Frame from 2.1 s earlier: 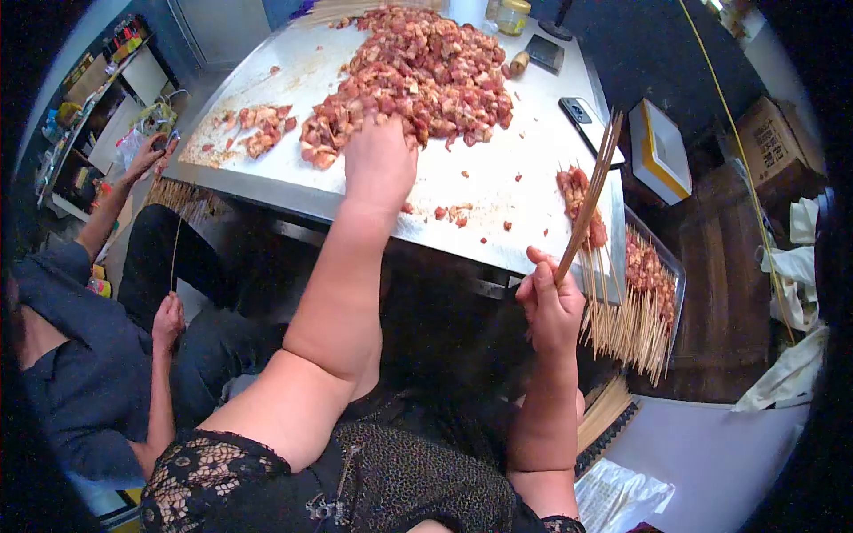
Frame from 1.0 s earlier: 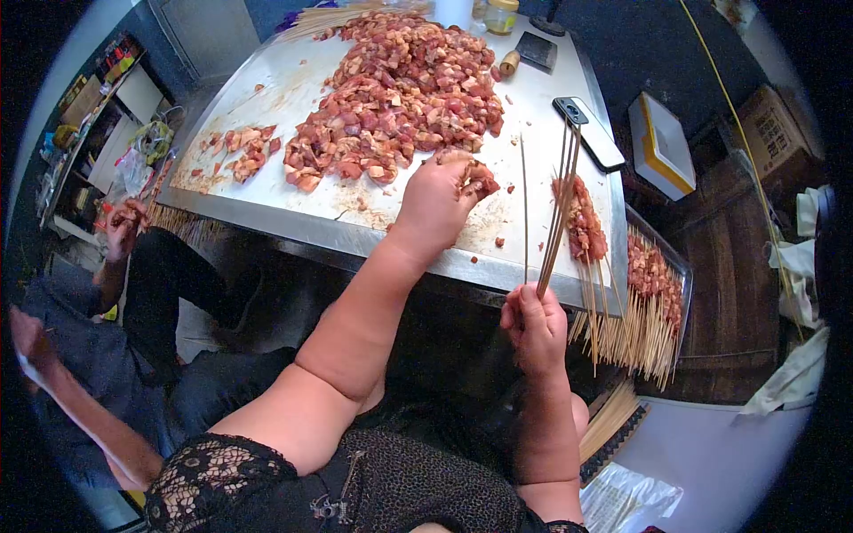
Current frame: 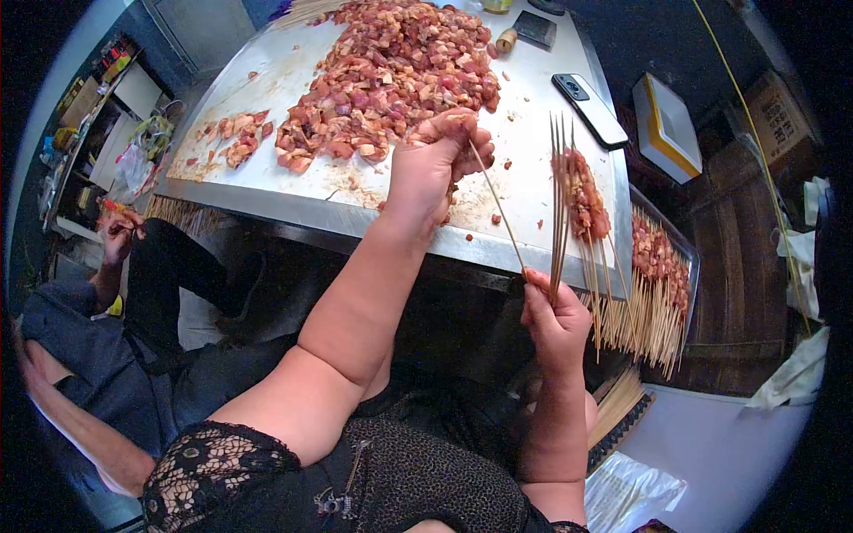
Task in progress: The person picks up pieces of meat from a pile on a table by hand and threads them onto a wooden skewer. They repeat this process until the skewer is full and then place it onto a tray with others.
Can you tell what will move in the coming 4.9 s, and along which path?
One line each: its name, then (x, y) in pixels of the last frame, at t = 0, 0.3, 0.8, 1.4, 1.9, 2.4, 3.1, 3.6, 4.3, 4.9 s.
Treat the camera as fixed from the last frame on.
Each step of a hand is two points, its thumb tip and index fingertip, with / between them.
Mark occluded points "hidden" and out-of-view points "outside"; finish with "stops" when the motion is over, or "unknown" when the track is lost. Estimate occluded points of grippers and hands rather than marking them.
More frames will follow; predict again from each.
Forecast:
bunch of wooden skewers: (560, 211) (555, 207) (557, 206) (553, 202) (552, 197) (548, 197) (583, 197) (591, 203) stops
single wooden skewer: (498, 207) (502, 211) (508, 204) (504, 201) (504, 202) (498, 201) (526, 189) (537, 196) stops
small red meat piece: (460, 133) (459, 138) (470, 135) (470, 138) (474, 142) (477, 142) (518, 156) (528, 165) stops
left hand: (461, 120)/(469, 117) (453, 113)/(468, 122) (448, 119)/(464, 116) (463, 129)/(469, 119) (467, 131)/(473, 122) (468, 138)/(475, 121) (474, 139)/(485, 126) (483, 155)/(471, 136) (485, 158)/(486, 133) (455, 154)/(454, 140)
right hand: (531, 289)/(527, 273) (535, 284)/(532, 270) (538, 282)/(534, 269) (533, 280)/(530, 266) (529, 278)/(526, 264) (514, 277)/(514, 261) (538, 268)/(533, 252) (546, 273)/(541, 260) stops

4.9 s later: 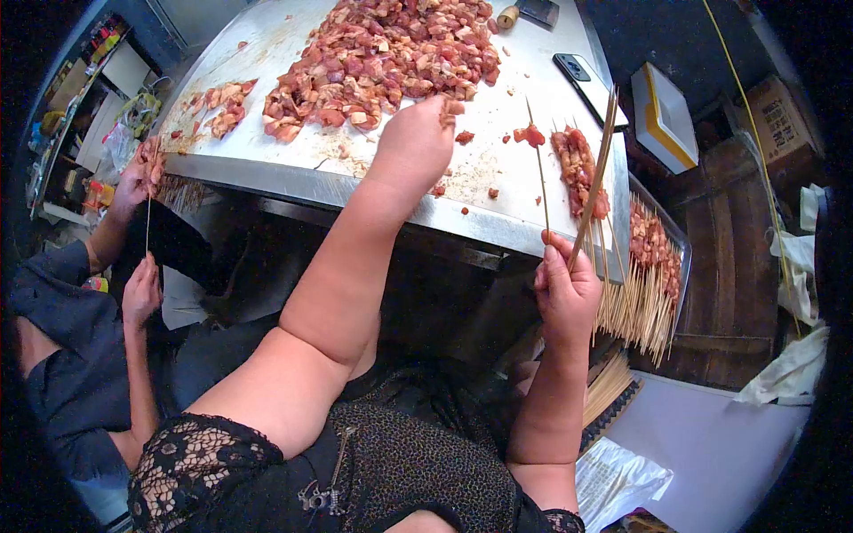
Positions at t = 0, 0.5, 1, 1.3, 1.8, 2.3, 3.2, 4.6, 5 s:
bunch of wooden skewers: (597, 180) (595, 174) (572, 171) (578, 173) (575, 177) (583, 179) (564, 182) (549, 173) (550, 175)
single wooden skewer: (541, 171) (532, 166) (510, 167) (510, 169) (512, 168) (516, 172) (515, 178) (497, 175) (496, 173)
small red meat piece: (533, 136) (523, 133) (499, 131) (494, 128) (499, 132) (501, 137) (503, 150) hidden hidden
fatty meat piece: hidden (494, 133) (478, 103) (473, 99) (475, 101) (479, 105) (480, 119) (467, 119) (468, 118)
left hand: (453, 124)/(453, 110) (512, 126)/(516, 160) (479, 98)/(492, 97) (471, 94)/(487, 97) (469, 90)/(488, 95) (469, 92)/(492, 97) (481, 105)/(497, 110) (454, 90)/(486, 99) (453, 93)/(468, 116)
right hand: (550, 251)/(544, 237) (544, 253)/(538, 236) (532, 254)/(527, 238) (533, 256)/(529, 237) (533, 255)/(531, 236) (544, 259)/(542, 243) (548, 263)/(546, 250) (524, 256)/(524, 240) (526, 257)/(525, 242)

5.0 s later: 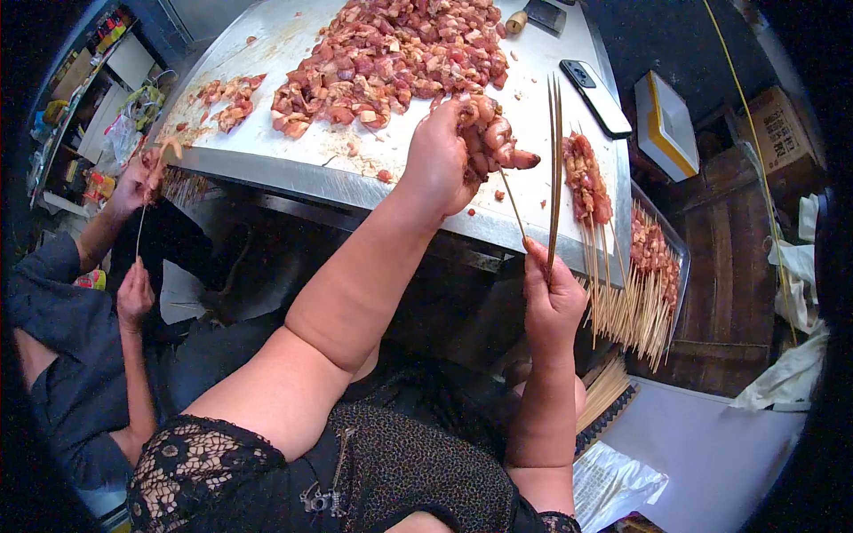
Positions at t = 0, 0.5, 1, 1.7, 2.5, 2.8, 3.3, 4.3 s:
bunch of wooden skewers: (556, 179) (557, 177) (576, 180) (548, 177) (620, 172) (611, 170) (593, 170) (563, 171)
single wooden skewer: (504, 176) (497, 175) (516, 164) (501, 175) (552, 154) (541, 151) (522, 152) (496, 159)
small red meat piece: hidden hidden hidden hidden (553, 177) (543, 173) (527, 179) (504, 187)
fatty meat piece: (480, 120) hidden hidden hidden (549, 158) (539, 155) (522, 161) (497, 170)
pink meat chunk: hidden hidden hidden hidden hidden (394, 100) (455, 113) (451, 85)
left hand: (466, 95)/(480, 118) (466, 93)/(479, 122) (461, 84)/(515, 98) (469, 97)/(492, 114) (376, 99)/(369, 89) (395, 117)/(391, 109) (468, 118)/(471, 101) (443, 74)/(464, 73)
right hand: (531, 259)/(530, 244) (516, 261)/(514, 243) (529, 251)/(534, 231) (520, 256)/(520, 239) (552, 245)/(550, 227) (546, 242)/(544, 223) (534, 245)/(532, 226) (520, 250)/(519, 232)

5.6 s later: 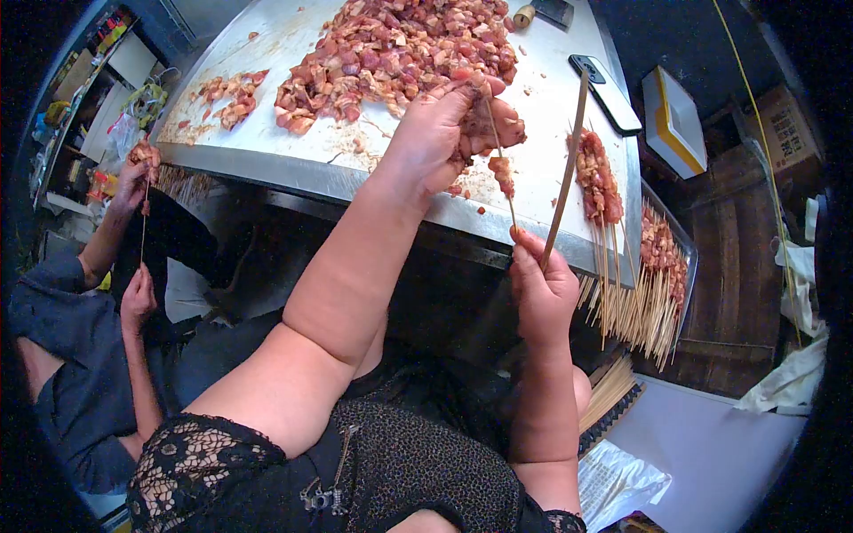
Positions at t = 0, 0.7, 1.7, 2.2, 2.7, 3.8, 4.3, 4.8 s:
bunch of wooden skewers: (569, 171) (543, 162) (589, 168) (572, 171) (582, 172) (578, 165) (591, 158) (648, 182)
single wooden skewer: (501, 160) (495, 160) (520, 163) (501, 167) (507, 162) (511, 158) (522, 151) (583, 146)
small red meat piece: (508, 188) (499, 181) (522, 180) (506, 184) (515, 183) (514, 175) (548, 178) (582, 181)
fatty meat piece: (500, 168) (494, 166) (518, 166) (500, 167) (508, 167) hidden hidden hidden
pink meat chunk: (477, 85) (471, 97) hidden hidden hidden hidden hidden (581, 153)
left hand: (471, 81)/(495, 90) (442, 80)/(477, 88) (505, 96)/(519, 96) (482, 91)/(494, 89) (468, 81)/(491, 85) (476, 90)/(501, 104) (510, 115)/(520, 132) (551, 155)/(548, 149)
right hand: (519, 251)/(515, 233) (516, 244)/(518, 225) (537, 245)/(530, 227) (523, 250)/(516, 230) (534, 252)/(531, 231) (524, 245)/(520, 225) (534, 229)/(526, 212) (578, 240)/(575, 221)

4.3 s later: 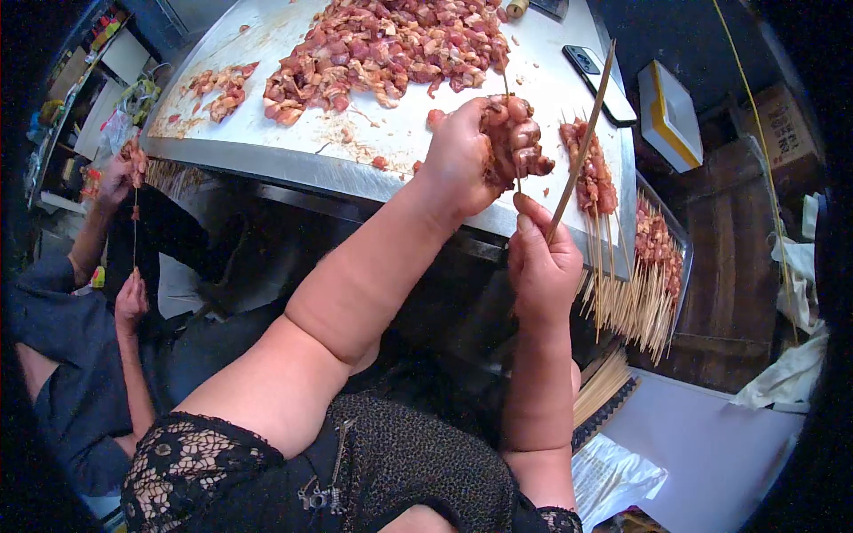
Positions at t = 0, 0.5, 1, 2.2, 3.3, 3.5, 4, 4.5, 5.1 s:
bunch of wooden skewers: (584, 147) (644, 171) (632, 178) (569, 156) (577, 157) (592, 156) (625, 169) (622, 163) (589, 157)
single wooden skewer: (513, 139) (576, 134) (569, 140) (504, 149) (515, 152) (527, 144) (554, 145) (550, 144) (517, 148)
small red meat piece: (540, 167) (575, 170) (570, 176) (515, 185) (522, 187) (532, 180) (558, 188) (555, 185) (529, 189)
fatty meat piece: hidden hidden hidden (508, 170) (517, 170) (529, 164) (556, 170) (551, 167) (523, 171)
pink meat chunk: hidden (574, 141) (569, 147) (504, 150) (515, 152) (526, 149) (553, 142) (549, 141) (515, 144)
reddish meat strip: hidden hidden hidden (476, 79) (505, 88) (522, 106) (551, 117) (546, 115) (510, 119)
red meat chunk: hidden hidden hidden hidden hidden hidden (478, 129) (486, 121) (469, 71)
left hand: (500, 102)/(510, 118) (543, 143)/(541, 138) (518, 113)/(528, 118) (466, 71)/(495, 72) (489, 83)/(510, 94) (512, 102)/(533, 110) (453, 97)/(443, 92) (486, 137)/(473, 131) (459, 72)/(481, 71)
right hand: (525, 218)/(517, 201) (571, 230)/(568, 211) (568, 232)/(564, 213) (526, 238)/(525, 220) (532, 241)/(530, 222) (535, 234)/(531, 216) (561, 242)/(559, 220) (560, 240)/(556, 219) (538, 243)/(536, 224)

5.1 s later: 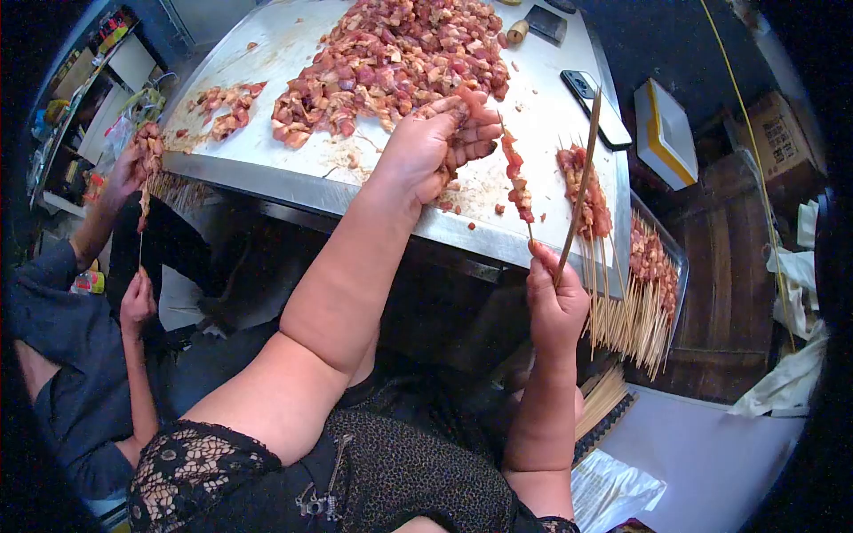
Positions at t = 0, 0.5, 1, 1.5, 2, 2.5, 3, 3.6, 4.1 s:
bunch of wooden skewers: (584, 184) (565, 185) (566, 184) (568, 183) (571, 183) (558, 185) (563, 185) (561, 183) (545, 180)
single wooden skewer: (516, 176) (499, 177) (504, 174) (504, 174) (510, 178) (509, 172) (506, 178) (496, 173) (492, 180)
small red meat piece: (526, 215) (514, 218) (518, 217) (518, 215) (524, 215) (515, 189) (509, 191) hidden hidden
fatty meat piece: (521, 197) (508, 202) (512, 201) (511, 198) (517, 197) (508, 172) hidden hidden hidden
reddish meat strip: (509, 148) (493, 156) (501, 161) (498, 158) hidden hidden hidden hidden hidden
red meat chunk: (472, 101) (455, 97) (471, 107) (475, 108) (483, 116) (487, 119) (484, 126) hidden hidden
left hand: (462, 103)/(483, 101) (456, 92)/(474, 95) (473, 104)/(493, 109) (466, 96)/(486, 97) (478, 106)/(498, 113) (487, 112)/(509, 122) (482, 117)/(502, 125) (480, 102)/(497, 112) (495, 108)/(519, 121)
right hand: (535, 266)/(534, 248) (526, 267)/(527, 250) (533, 265)/(531, 249) (530, 265)/(528, 248) (536, 263)/(535, 248) (532, 262)/(531, 245) (530, 266)/(528, 249) (513, 258)/(508, 240) (500, 266)/(494, 249)

